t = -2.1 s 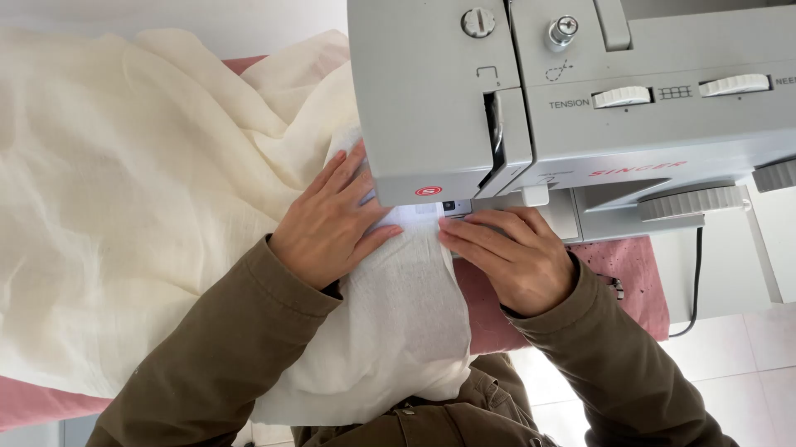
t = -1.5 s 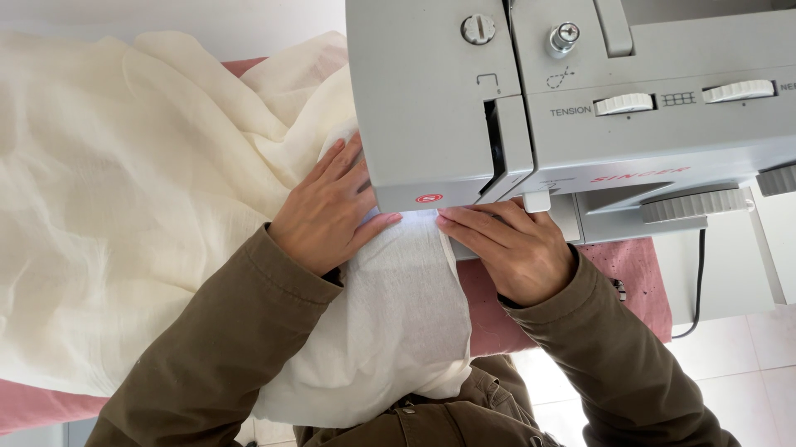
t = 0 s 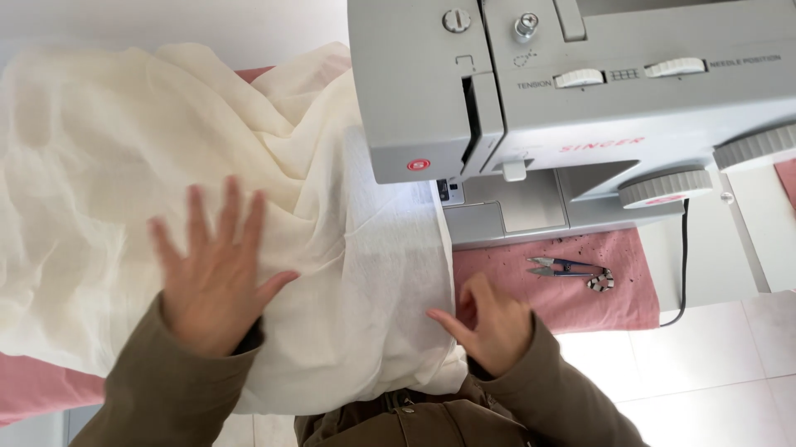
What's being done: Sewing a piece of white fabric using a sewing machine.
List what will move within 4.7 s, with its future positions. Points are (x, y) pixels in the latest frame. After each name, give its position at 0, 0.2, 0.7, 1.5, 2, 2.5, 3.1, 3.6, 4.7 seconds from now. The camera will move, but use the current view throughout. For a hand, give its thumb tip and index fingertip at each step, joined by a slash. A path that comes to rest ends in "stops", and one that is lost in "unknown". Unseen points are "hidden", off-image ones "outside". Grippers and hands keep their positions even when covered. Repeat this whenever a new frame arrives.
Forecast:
white fabric: (230, 217) (214, 222) (258, 244) (211, 247) (216, 236) (218, 236) (221, 220) (240, 206) (231, 210)
left hand: (294, 273)/(254, 190) (258, 299)/(239, 249) outside/(7, 133) (398, 298)/(412, 253) (424, 292)/(432, 241) (421, 285)/(435, 243) (412, 260)/(417, 212) (413, 258)/(415, 206) (415, 244)/(407, 196)
right hand: (438, 313)/(467, 302) (431, 321)/(439, 306) (449, 364)/(437, 330) (445, 357)/(459, 367) (437, 357)/(455, 369) (476, 322)/(472, 299) (465, 241)/(436, 225) (461, 240)/(437, 224) (462, 228)/(437, 207)

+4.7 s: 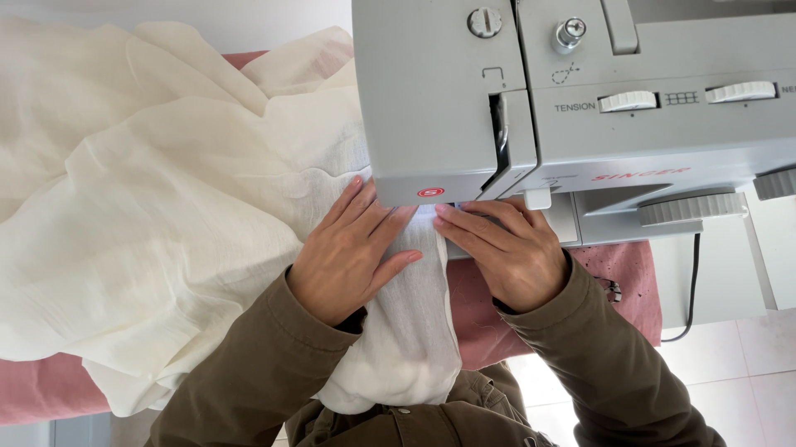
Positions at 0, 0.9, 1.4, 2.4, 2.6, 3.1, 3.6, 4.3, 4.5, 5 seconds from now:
white fabric: (218, 217) (211, 212) (211, 222) (217, 256) (214, 256) (215, 251) (212, 253) (208, 242) (212, 243) (222, 237)
left hand: (418, 256)/(410, 205) (414, 229)/(403, 191) (403, 275)/(410, 215) (411, 318)/(423, 274) (415, 314)/(426, 270) (423, 314)/(440, 269) (420, 308)/(440, 269) (422, 315)/(438, 270) (417, 292)/(418, 243) (417, 290)/(415, 233)
right hand: (469, 241)/(443, 218) (485, 228)/(449, 198) (470, 296)/(484, 276) (449, 361)/(467, 377) (450, 364)/(471, 385) (435, 362)/(455, 375) (476, 302)/(467, 281) (464, 271)/(445, 251) (459, 281)/(442, 261) (460, 282)/(446, 260)

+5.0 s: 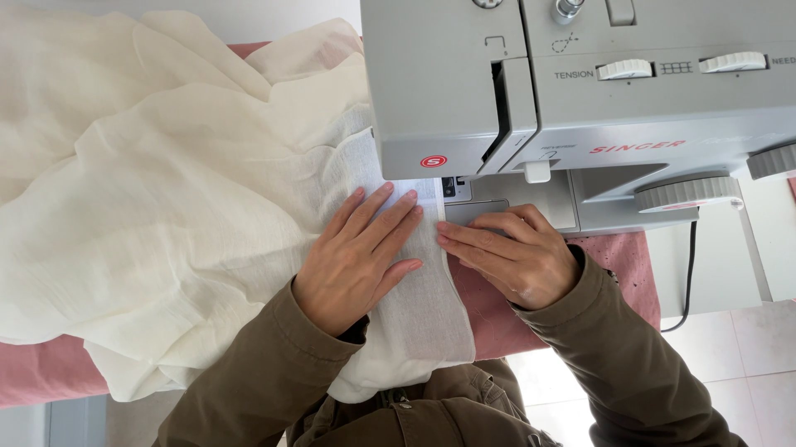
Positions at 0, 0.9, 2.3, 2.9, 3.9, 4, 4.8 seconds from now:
white fabric: (224, 209) (220, 203) (217, 214) (205, 226) (211, 216) stops
left hand: (417, 267)/(416, 209) (419, 254)/(410, 185) (416, 301)/(425, 238) (417, 308)/(428, 256) (417, 289)/(439, 246) (418, 289)/(438, 242) (420, 295)/(435, 249)
right hand: (460, 258)/(446, 235) (462, 239)/(442, 211) (459, 303)/(484, 273) (442, 334)/(458, 339) (458, 332)/(466, 337) (457, 333)/(468, 341) (449, 331)/(466, 343)

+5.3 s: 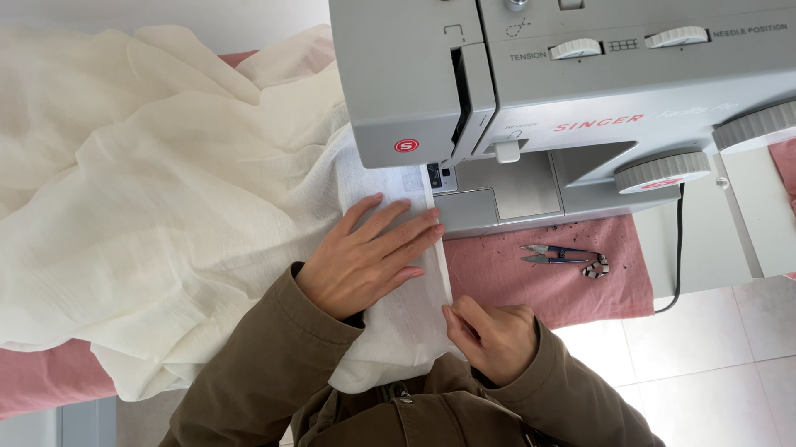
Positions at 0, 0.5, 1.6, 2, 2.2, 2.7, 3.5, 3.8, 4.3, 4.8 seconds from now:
left hand: (416, 278)/(438, 225) (417, 275)/(442, 225) (408, 255)/(411, 196) (405, 250)/(407, 187) (407, 245)/(406, 183) (403, 236)/(396, 183) (399, 220)/(389, 162) (398, 217)/(386, 166) (388, 286)/(400, 228) (402, 291)/(417, 243)
right hand: (448, 313)/(463, 320) (470, 278)/(464, 256) (462, 240)/(434, 220) (460, 236)/(435, 210) (459, 233)/(434, 207) (468, 228)/(430, 194) (458, 224)/(433, 190) (444, 235)/(437, 191) (444, 323)/(464, 322) (436, 338)/(454, 344)

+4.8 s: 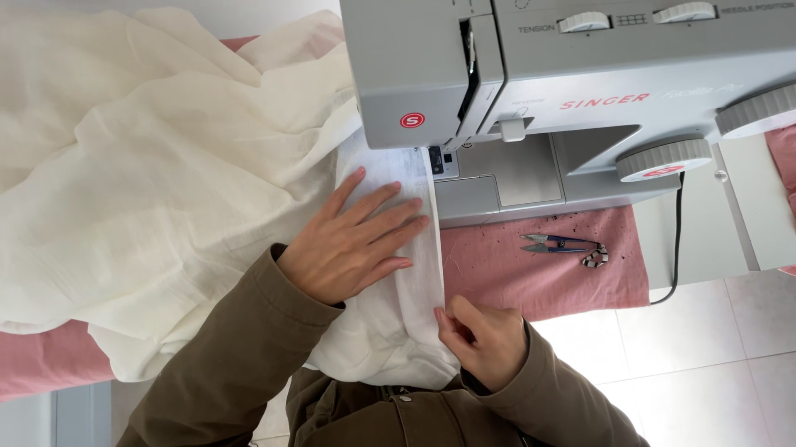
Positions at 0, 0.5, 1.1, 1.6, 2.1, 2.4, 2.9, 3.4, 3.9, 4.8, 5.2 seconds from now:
white fabric: (218, 192) (218, 190) (210, 188) (214, 180) (214, 178) (218, 176) (220, 175) (219, 178) (219, 177) (216, 175) (208, 180)
left hand: (405, 269)/(421, 220) (404, 267)/(430, 216) (407, 264)/(435, 215) (410, 262)/(435, 211) (406, 247)/(413, 185) (404, 236)/(409, 178) (404, 227)/(408, 165) (400, 219)/(393, 168) (402, 202)/(395, 154) (402, 186)/(385, 137) (345, 247)/(336, 171)
right hand: (438, 318)/(456, 324) (441, 314)/(451, 319) (477, 198)/(453, 169) (471, 190)/(431, 170) (473, 227)/(435, 207) (474, 225)/(438, 207) (468, 215)/(437, 194) (459, 211)/(437, 182) (458, 196)/(438, 174) (454, 178)/(440, 151) (502, 256)/(506, 236)

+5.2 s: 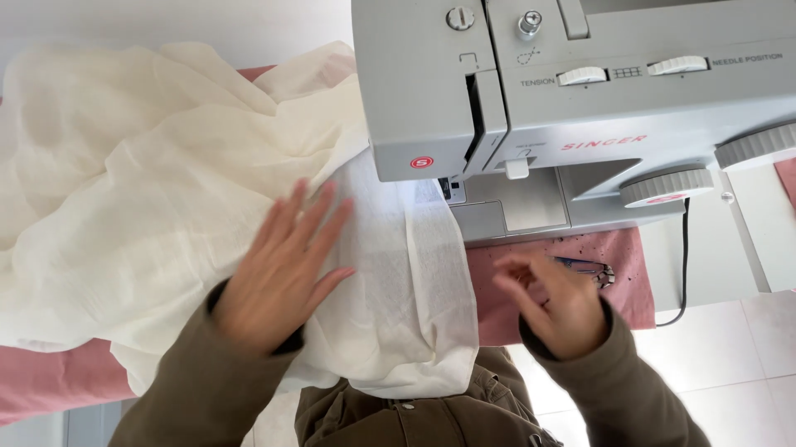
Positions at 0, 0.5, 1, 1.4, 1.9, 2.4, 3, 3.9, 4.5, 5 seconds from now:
white fabric: (221, 214) (210, 243) (260, 221) (196, 268) (220, 288) (244, 304) (241, 298) (224, 300) (231, 255) (246, 235)
left hand: (352, 273)/(342, 201) (178, 262)/(177, 251) outside (287, 257)/(304, 229) (458, 362)/(435, 357) (456, 384)/(449, 378) (457, 388)/(452, 382) (436, 374)/(430, 362) (412, 284)/(416, 241) (444, 260)/(446, 211)
right hand: (505, 278)/(508, 258) (433, 419)/(425, 410) (526, 368)/(497, 353) (466, 424)/(448, 413) outside (468, 421)/(477, 396) (513, 318)/(510, 304) (469, 346)/(453, 334) (467, 345)/(454, 329) (467, 343)/(458, 327)

